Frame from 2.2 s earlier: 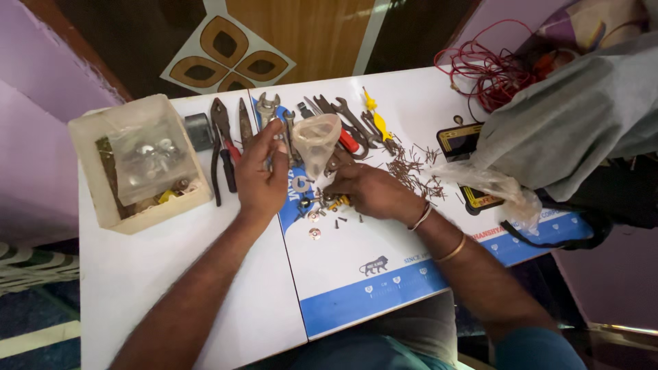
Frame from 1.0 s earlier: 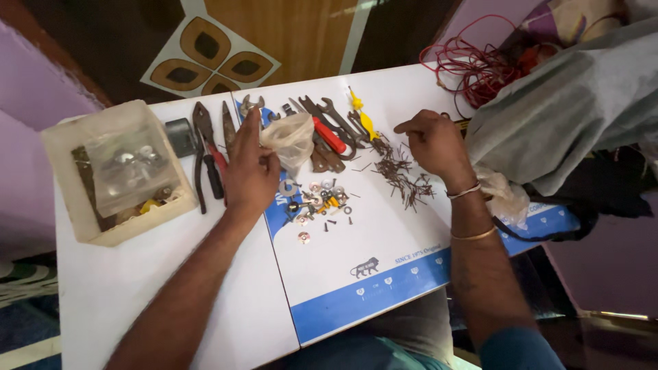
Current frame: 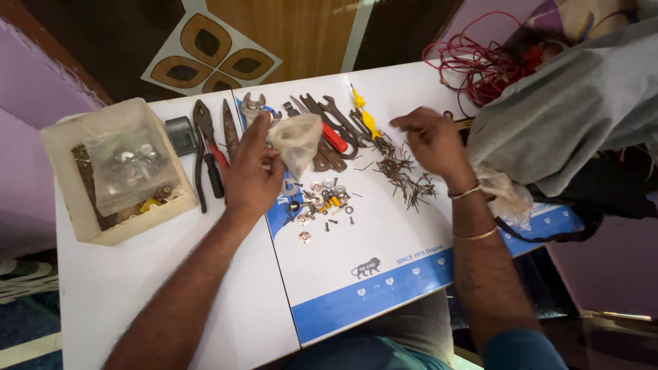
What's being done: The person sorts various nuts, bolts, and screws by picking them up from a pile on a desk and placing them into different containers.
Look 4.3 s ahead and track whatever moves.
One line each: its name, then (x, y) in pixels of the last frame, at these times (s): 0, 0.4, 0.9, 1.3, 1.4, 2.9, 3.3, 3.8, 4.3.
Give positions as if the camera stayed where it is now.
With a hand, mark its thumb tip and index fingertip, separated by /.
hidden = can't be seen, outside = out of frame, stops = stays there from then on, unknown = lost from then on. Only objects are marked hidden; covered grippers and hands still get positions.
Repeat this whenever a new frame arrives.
small clear plastic bag: (296, 142) (302, 140) (302, 140) (304, 143) (304, 146) (303, 141) (303, 141) (315, 142) (303, 137)
left hand: (277, 158)/(264, 113) (309, 179)/(313, 169) (308, 181)/(312, 164) (297, 171)/(296, 142) (298, 171)/(299, 145) (326, 189)/(320, 173) (302, 161)/(299, 157) (295, 143)/(303, 122) (308, 185)/(307, 189)
right hand: (414, 132)/(394, 124) (340, 199)/(330, 193) (327, 184)/(321, 174) (328, 132)/(326, 125) (320, 128)/(316, 121) (328, 176)/(327, 178) (329, 185)/(323, 175) (334, 182)/(322, 171) (336, 179)/(329, 169)

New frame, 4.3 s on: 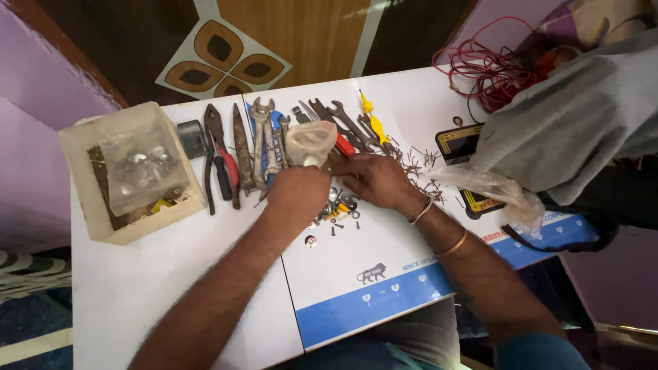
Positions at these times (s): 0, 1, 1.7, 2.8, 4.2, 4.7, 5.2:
left hand: (315, 188)/(314, 192) (339, 172)/(337, 166) (321, 164)/(320, 161) (337, 192)/(334, 193) (329, 172)/(325, 166) (318, 206)/(328, 208) (332, 221)/(340, 212)
right hand: (343, 183)/(336, 172) (342, 168)/(336, 169) (334, 197)/(339, 192) (351, 181)/(348, 176) (355, 193)/(360, 188) (351, 214)/(347, 205) (356, 186)/(351, 185)

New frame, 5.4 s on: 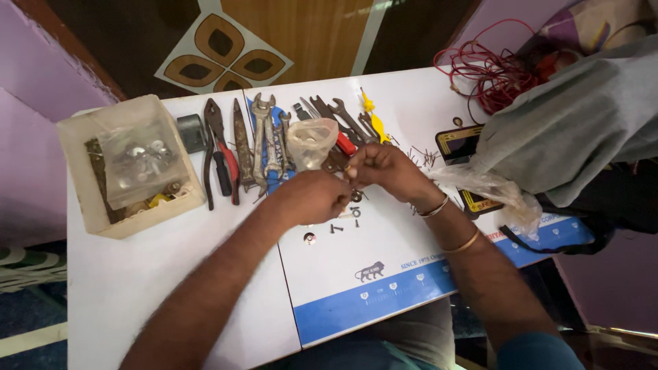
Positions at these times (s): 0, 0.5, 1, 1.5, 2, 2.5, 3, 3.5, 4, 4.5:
yellow plastic fastener: (340, 209) (343, 217) (345, 156) (339, 167) (335, 171) stops
left hand: (339, 208)/(338, 206) (337, 217)/(347, 217) (348, 162)/(341, 154) (343, 174)/(340, 159) (325, 179)/(325, 169) (326, 183)/(325, 173) (329, 185)/(329, 175) stops
right hand: (353, 175)/(352, 173) (353, 170)/(353, 166) (354, 163)/(345, 157) (345, 173)/(341, 166) (348, 174)/(340, 164) (349, 175)/(344, 167) (351, 175)/(343, 167) (348, 169)/(340, 166) (354, 172)/(344, 167) (346, 178)/(340, 171)

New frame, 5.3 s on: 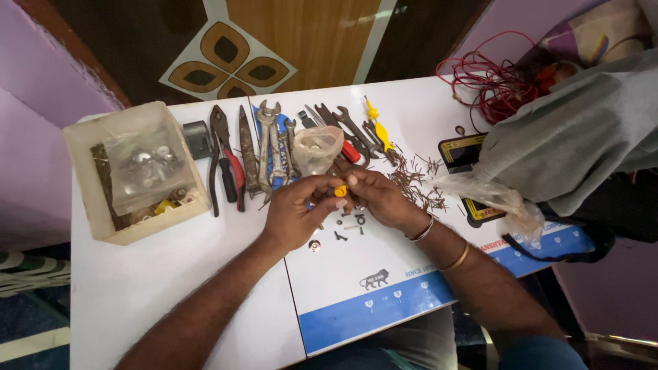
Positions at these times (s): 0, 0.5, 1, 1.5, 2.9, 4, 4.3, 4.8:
right hand: (352, 178)/(336, 188) (352, 173)/(349, 200) (352, 175)/(346, 201) (354, 173)/(348, 196) (344, 192)/(337, 177) (347, 192)/(341, 179) (346, 193)/(340, 181) (350, 181)/(334, 178)

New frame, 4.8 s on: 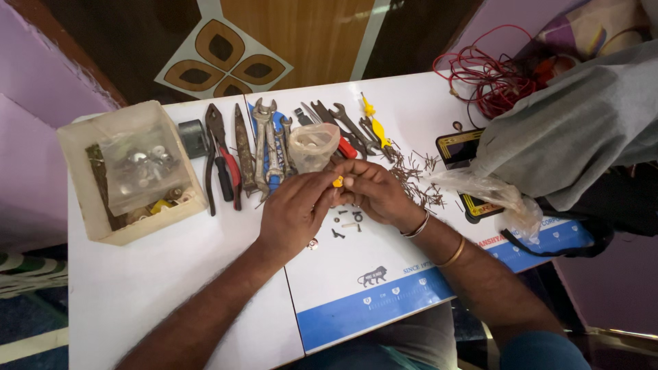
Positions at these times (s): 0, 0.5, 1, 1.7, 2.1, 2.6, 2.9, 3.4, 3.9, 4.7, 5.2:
yellow plastic fastener: (337, 182) (336, 186) (342, 178) (337, 179) (358, 145) (324, 133) (323, 139) hidden hidden hidden hidden
left hand: (336, 193)/(333, 172) (332, 193)/(335, 176) (341, 197)/(329, 155) (333, 192)/(332, 177) (323, 179)/(314, 141) (317, 181)/(315, 150) (311, 179)/(314, 149) (306, 179)/(308, 142) (296, 162)/(303, 145) (287, 191)/(296, 186) (303, 199)/(312, 189)
right hand: (348, 178)/(332, 175) (349, 174)/(332, 182) (350, 185)/(345, 168) (347, 181)/(345, 179) (371, 145)/(364, 142) (333, 125)/(329, 114) (354, 137)/(346, 128) (334, 150)/(326, 145) (337, 143)/(327, 140) (364, 172)/(359, 161) (357, 193)/(354, 185)

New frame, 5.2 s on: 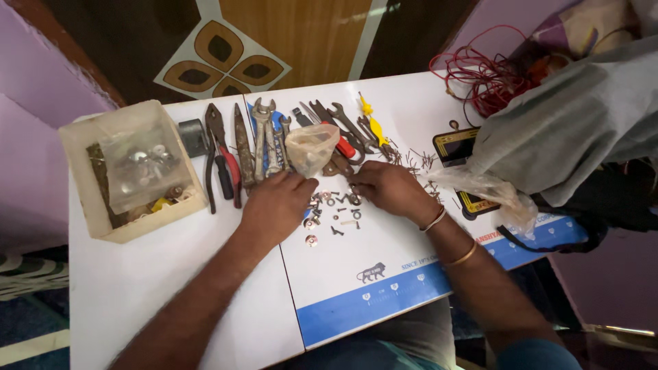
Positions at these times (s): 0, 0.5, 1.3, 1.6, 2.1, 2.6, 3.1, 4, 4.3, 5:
small clear plastic bag: (311, 148) (311, 148) (311, 148) (326, 145) (328, 142) (315, 137) stops
shiny metal cap washer: hidden (356, 188) (356, 188) (356, 188) (356, 188) hidden hidden hidden hidden (354, 171)
left hand: (302, 196)/(311, 186) (315, 210)/(328, 197) (319, 155)/(317, 155) (312, 127)/(311, 125) (316, 135)/(316, 123) (339, 180)/(346, 172) (336, 167)/(343, 159) (341, 169)/(346, 158) (341, 171)/(343, 166) (350, 169)/(354, 164)
right hand: (356, 190)/(352, 182) (363, 188)/(356, 182) (361, 179)/(355, 171) (363, 175)/(359, 168) (374, 160)/(372, 154) (367, 183)/(364, 179) (360, 196)/(364, 195) (360, 193)/(364, 192) (359, 199)/(361, 192) (363, 170)/(356, 167)

